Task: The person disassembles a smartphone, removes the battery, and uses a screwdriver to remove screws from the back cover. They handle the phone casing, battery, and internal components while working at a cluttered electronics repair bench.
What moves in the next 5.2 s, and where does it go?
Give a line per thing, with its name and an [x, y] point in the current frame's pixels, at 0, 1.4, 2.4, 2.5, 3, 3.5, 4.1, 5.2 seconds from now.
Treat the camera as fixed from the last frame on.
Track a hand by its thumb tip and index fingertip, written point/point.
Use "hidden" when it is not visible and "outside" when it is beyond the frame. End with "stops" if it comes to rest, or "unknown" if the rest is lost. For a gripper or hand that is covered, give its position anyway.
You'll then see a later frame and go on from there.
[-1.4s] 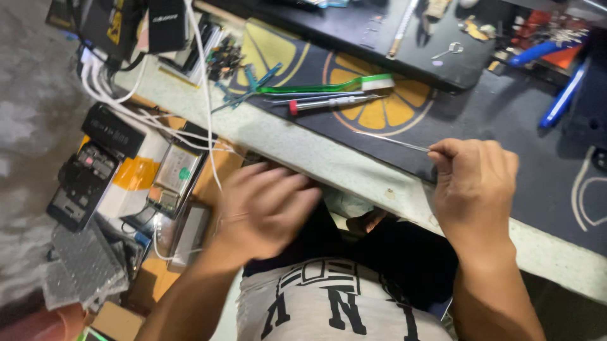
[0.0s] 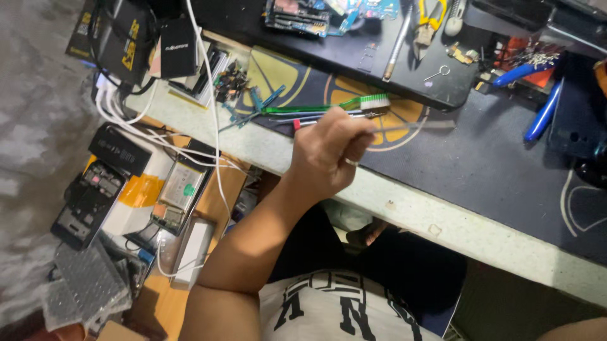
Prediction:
thin metal pry tool: [398, 127] [319, 164] [351, 227] [352, 227] [378, 243] [363, 214] [379, 234] [386, 225]
black smartphone body with battery: hidden [438, 170] [447, 170] [447, 170] [447, 168] [441, 166] [424, 159] [425, 166]
black phone back cover: hidden [437, 167] [445, 168] [445, 168] [444, 166] [440, 162] [424, 155] [424, 162]
left hand: [373, 131]/[370, 124] [367, 155]/[360, 144] [406, 219]/[395, 203] [406, 218]/[396, 201] [414, 212]/[388, 212] [412, 197]/[400, 186] [397, 216]/[407, 204] [408, 214]/[419, 208]
right hand: [533, 200]/[544, 167] [437, 213]/[432, 137] [444, 209]/[436, 160] [445, 209]/[437, 161] [441, 209]/[440, 157] [437, 204]/[440, 154] [424, 206]/[426, 147] [428, 209]/[426, 153]

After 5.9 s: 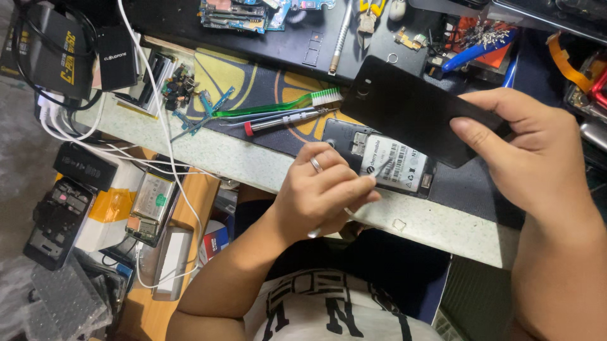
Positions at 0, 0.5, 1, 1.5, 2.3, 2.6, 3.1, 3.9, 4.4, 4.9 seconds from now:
thin metal pry tool: [353, 197] [337, 185] [309, 155] [277, 152] [284, 153] [288, 150] [287, 127] [299, 146] [290, 140] hidden
black smartphone body with battery: [379, 158] [379, 158] [379, 158] [379, 158] [379, 158] [379, 158] [369, 160] [366, 164] [362, 162] [355, 163]
black phone back cover: [420, 112] [425, 117] [463, 101] [507, 154] [523, 199] [536, 200] stops
silver screwdriver with red cap: [287, 119] [287, 119] [287, 119] [287, 119] [287, 119] [287, 119] [287, 119] [304, 114] [291, 129] [279, 144]
left hand: [377, 197]/[372, 182] [372, 191]/[364, 176] [325, 152]/[324, 138] [287, 148]/[294, 134] [299, 148]/[305, 139] [305, 145]/[302, 130] [288, 139]/[290, 118] [296, 118]/[298, 112] [294, 132]/[311, 106] [287, 130]/[286, 130]
right hand: [457, 125]/[456, 105] [463, 126]/[463, 104] [517, 104]/[518, 81] [567, 137]/[544, 120] [560, 181]/[569, 173] [410, 184]/[426, 139] [380, 196]/[378, 140] [380, 195]/[377, 142] [338, 203]/[323, 152] [340, 196]/[320, 151]

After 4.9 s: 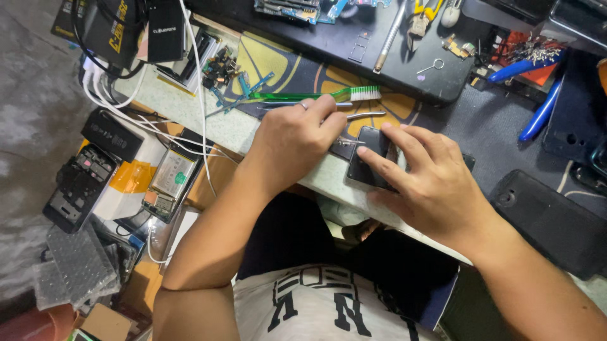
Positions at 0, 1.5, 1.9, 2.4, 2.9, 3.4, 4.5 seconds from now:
black smartphone body with battery: [408, 167] [430, 161] [433, 159] [434, 158] [441, 160] stops
silver screwdriver with red cap: [321, 138] [414, 90] [440, 112] [445, 120] [406, 92] [425, 92] [427, 99]
left hand: [331, 126]/[330, 126] [416, 94]/[419, 50] [430, 120]/[457, 98] [432, 131]/[471, 109] [419, 105]/[430, 74] [421, 104]/[440, 74] [407, 116]/[445, 84]
right hand: [373, 199]/[362, 151] [421, 203]/[434, 139] [417, 202]/[430, 139] [416, 201]/[435, 144] [425, 204]/[436, 139] [425, 205]/[430, 138] [425, 207]/[429, 139]

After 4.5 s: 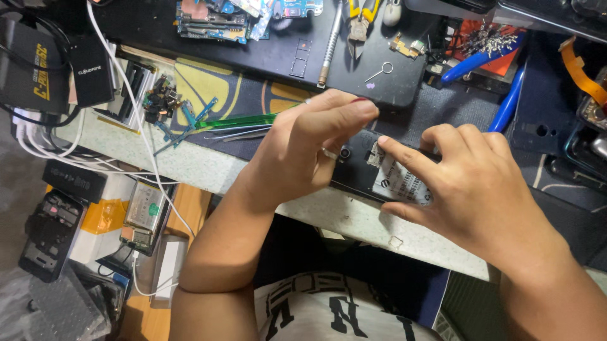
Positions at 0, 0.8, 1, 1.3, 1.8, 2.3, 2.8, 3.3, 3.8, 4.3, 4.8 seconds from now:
silver screwdriver with red cap: [358, 111] [356, 110] [355, 111] [354, 106] [354, 107] [352, 121] [355, 126] [331, 133] [325, 157] [330, 154] [339, 155]
left hand: [349, 126]/[362, 100] [360, 128]/[360, 104] [367, 130]/[360, 104] [355, 119]/[357, 99] [360, 122]/[358, 95] [368, 145]/[320, 82] [376, 148]/[321, 90] [344, 152]/[322, 114] [334, 163]/[325, 151] [331, 159]/[326, 148] [347, 170]/[345, 155]
right hand: [392, 210]/[382, 142] [391, 209]/[383, 141] [391, 210]/[382, 142] [391, 211]/[383, 142] [392, 211]/[383, 142] [391, 193]/[398, 146] [397, 167]/[405, 158] [382, 204]/[384, 142] [384, 193]/[387, 135] [385, 195]/[386, 136] unknown

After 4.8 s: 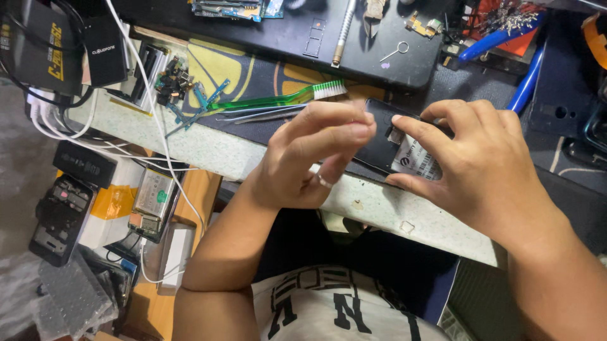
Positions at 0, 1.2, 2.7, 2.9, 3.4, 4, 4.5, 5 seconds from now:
black smartphone body with battery: hidden [407, 144] [413, 144] [413, 144] [408, 146] [404, 144] [393, 139] [395, 139]
silver screwdriver with red cap: [354, 134] [354, 149] [375, 136] [378, 138] [388, 161] [393, 165] [372, 150] [378, 152]
left hand: [360, 151]/[360, 133] [354, 149]/[353, 141] [389, 155]/[351, 112] [380, 152]/[359, 111] [384, 168]/[411, 152] [375, 172]/[403, 160] [381, 154]/[374, 135] [378, 153]/[382, 144]

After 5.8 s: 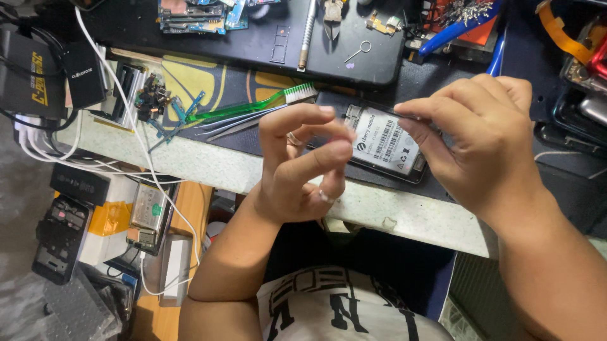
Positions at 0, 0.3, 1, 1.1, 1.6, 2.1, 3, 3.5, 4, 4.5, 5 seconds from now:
black smartphone body with battery: [370, 136] [367, 135] [364, 133] [364, 133] [367, 131] [365, 131] [361, 132] [352, 127] stops
silver screwdriver with red cap: [345, 152] [343, 151] [325, 152] [313, 148] [347, 153] [372, 160] [370, 157] [363, 153] [363, 153] [379, 159] [373, 155]
left hand: [343, 150]/[342, 146] [351, 154]/[341, 142] [352, 162]/[287, 141] [347, 158]/[276, 135] [364, 163]/[336, 138] [374, 173]/[378, 152] [365, 164]/[374, 149] [356, 158]/[358, 146] [355, 159]/[363, 146] [367, 163]/[389, 156] [360, 160]/[378, 144]
right hand: [401, 123]/[407, 115] [400, 121]/[405, 110] [371, 162]/[370, 150] [373, 161]/[374, 149] [389, 183]/[385, 125] unknown

